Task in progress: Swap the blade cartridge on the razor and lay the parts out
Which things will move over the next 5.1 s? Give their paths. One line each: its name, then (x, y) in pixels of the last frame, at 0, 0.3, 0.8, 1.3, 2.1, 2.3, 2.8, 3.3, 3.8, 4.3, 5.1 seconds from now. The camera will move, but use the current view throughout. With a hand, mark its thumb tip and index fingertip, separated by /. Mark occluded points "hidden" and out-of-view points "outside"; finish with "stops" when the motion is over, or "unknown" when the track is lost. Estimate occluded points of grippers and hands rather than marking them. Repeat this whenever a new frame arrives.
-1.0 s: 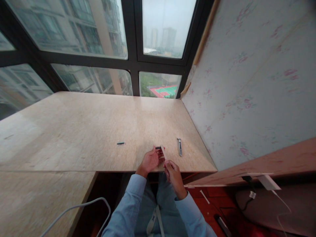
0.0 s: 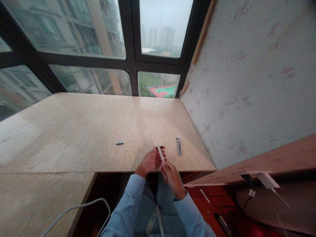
white toothbrush: (162, 156) (165, 156) (163, 156) (176, 154) (193, 145) (195, 144) (191, 148) (181, 145) (191, 144) (187, 145) (193, 148)
black and green blade cartridge: (160, 147) (159, 148) (158, 148) (160, 148) (158, 147) (161, 149) (160, 150) (159, 151) (161, 152) (163, 153) (165, 153)
left hand: (156, 147)/(163, 148) (157, 147)/(164, 149) (157, 147)/(164, 149) (156, 147)/(164, 151) (155, 146)/(161, 149) (159, 149)/(162, 150) (158, 151)/(161, 150) (157, 152)/(160, 151) (158, 152)/(162, 152) (161, 153)/(164, 153) (163, 153)/(166, 153)
right hand: (163, 161)/(162, 169) (166, 160)/(165, 167) (165, 161)/(163, 168) (177, 159)/(173, 164) (190, 151)/(188, 155) (193, 151)/(187, 153) (187, 156)/(182, 154) (178, 151)/(176, 154) (189, 147)/(187, 146) (187, 148)/(188, 147) (186, 149)/(188, 146)

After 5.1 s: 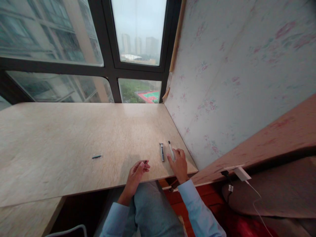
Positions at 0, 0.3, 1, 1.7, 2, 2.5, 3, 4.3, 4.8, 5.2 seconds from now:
black and green blade cartridge: (145, 162) (145, 162) (150, 158) (179, 151) (185, 152) (186, 154) (187, 156) stops
black and green blade cartridge: (97, 157) (97, 157) (97, 157) (97, 157) (97, 157) (97, 157) (97, 157) (97, 157) (106, 163) (103, 164)
clear plastic cartridge case: (97, 157) (97, 157) (97, 157) (97, 157) (97, 157) (97, 157) (97, 157) (97, 157) (103, 165) (105, 164)
left hand: (143, 163)/(147, 162) (142, 162)/(147, 161) (151, 159)/(152, 159) (184, 154)/(178, 149) (190, 153)/(183, 151) (190, 155)/(184, 153) (172, 151)/(169, 146) (103, 168)/(106, 165) (106, 168)/(104, 157) (106, 166)/(106, 155)
right hand: (169, 154)/(170, 150) (162, 157)/(164, 156) (179, 160)/(177, 162) (181, 164)/(178, 166) (180, 165)/(179, 169) (181, 166)/(179, 169) (180, 166)/(178, 167) (109, 164)/(108, 163) (109, 162)/(111, 163) (107, 164)/(108, 164)

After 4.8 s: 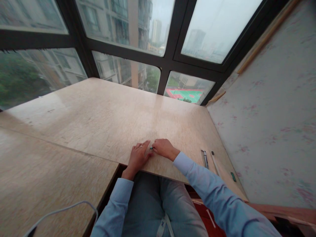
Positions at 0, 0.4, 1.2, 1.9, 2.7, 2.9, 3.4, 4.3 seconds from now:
black and green blade cartridge: (152, 148) (151, 148) (184, 152) (202, 159) (198, 157) (198, 155) (202, 149) (206, 145)
left hand: (151, 152)/(150, 142) (150, 151)/(151, 140) (160, 150)/(157, 142) (199, 160)/(197, 160) (194, 159)/(193, 158) (194, 158)/(193, 157) (198, 154)/(199, 151) (201, 153)/(206, 145)
right hand: (154, 149)/(155, 149) (153, 150)/(153, 149) (186, 152)/(184, 155) (202, 159)/(198, 161) (200, 159)/(196, 158) (201, 157)/(197, 156) (203, 155)/(198, 151) (202, 151)/(198, 148)

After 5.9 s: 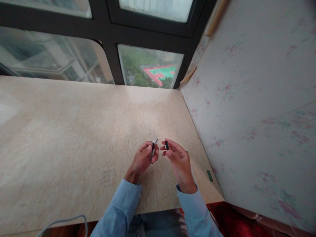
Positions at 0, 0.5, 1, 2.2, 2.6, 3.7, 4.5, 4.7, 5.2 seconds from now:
black and green blade cartridge: (167, 145) (161, 141) (157, 145) (156, 147) (156, 147) (158, 146) (160, 142) stops
left hand: (152, 146)/(155, 146) (149, 143)/(153, 153) (147, 147)/(153, 154) (150, 151)/(155, 158) (151, 151)/(156, 158) (153, 151)/(155, 158) (154, 146)/(157, 154) stops
right hand: (166, 151)/(167, 140) (160, 147)/(160, 137) (159, 150)/(155, 141) (159, 152)/(154, 142) (159, 153)/(153, 143) (160, 153)/(155, 144) (162, 146)/(157, 139) stops

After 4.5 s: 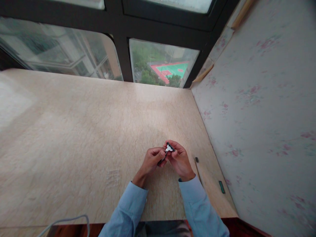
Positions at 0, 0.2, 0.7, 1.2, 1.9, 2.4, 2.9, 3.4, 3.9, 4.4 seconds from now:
black and green blade cartridge: (170, 147) (171, 147) (171, 148) (171, 148) (171, 146) (172, 146) (171, 146) (168, 149) (167, 164) (162, 173)
silver and black razor handle: (164, 157) (164, 157) (165, 158) (165, 157) (165, 157) (165, 157) (165, 156) (162, 162) (162, 182) (166, 202)
left hand: (164, 151)/(166, 159) (165, 152)/(165, 160) (166, 152)/(166, 160) (165, 152)/(166, 158) (166, 152)/(168, 157) (165, 150)/(168, 157) (164, 151)/(168, 155) (161, 155)/(166, 160) (162, 175)/(167, 179) (171, 205)/(170, 191)
right hand: (174, 153)/(168, 143) (174, 154)/(168, 144) (173, 155)/(168, 144) (174, 154)/(166, 145) (176, 150)/(168, 142) (176, 150)/(168, 142) (177, 153)/(169, 143) (172, 157)/(166, 147) (173, 175)/(165, 164) (171, 211)/(171, 194)

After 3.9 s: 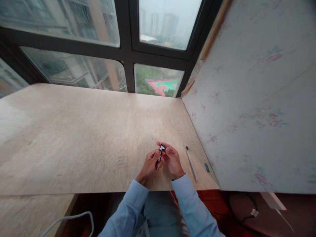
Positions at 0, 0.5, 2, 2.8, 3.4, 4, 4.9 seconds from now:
black and green blade cartridge: (163, 147) (159, 152) (191, 150) stops
silver and black razor handle: (159, 158) (164, 174) (203, 165) (202, 168) stops
clear plastic cartridge case: (121, 160) (121, 160) (121, 160) (121, 163) (120, 162) (134, 170) (172, 176)
left hand: (159, 150)/(163, 156) (166, 167)/(165, 162) (177, 176)/(177, 173) (124, 166)/(113, 154) (122, 164)/(116, 151) (143, 173)/(138, 158) (180, 182)/(177, 167)
right hand: (167, 148)/(161, 144) (166, 172)/(166, 164) (199, 164)/(197, 165) (210, 170)/(203, 163) (210, 167)/(206, 167) (211, 168)/(206, 168) (209, 169)/(207, 166)

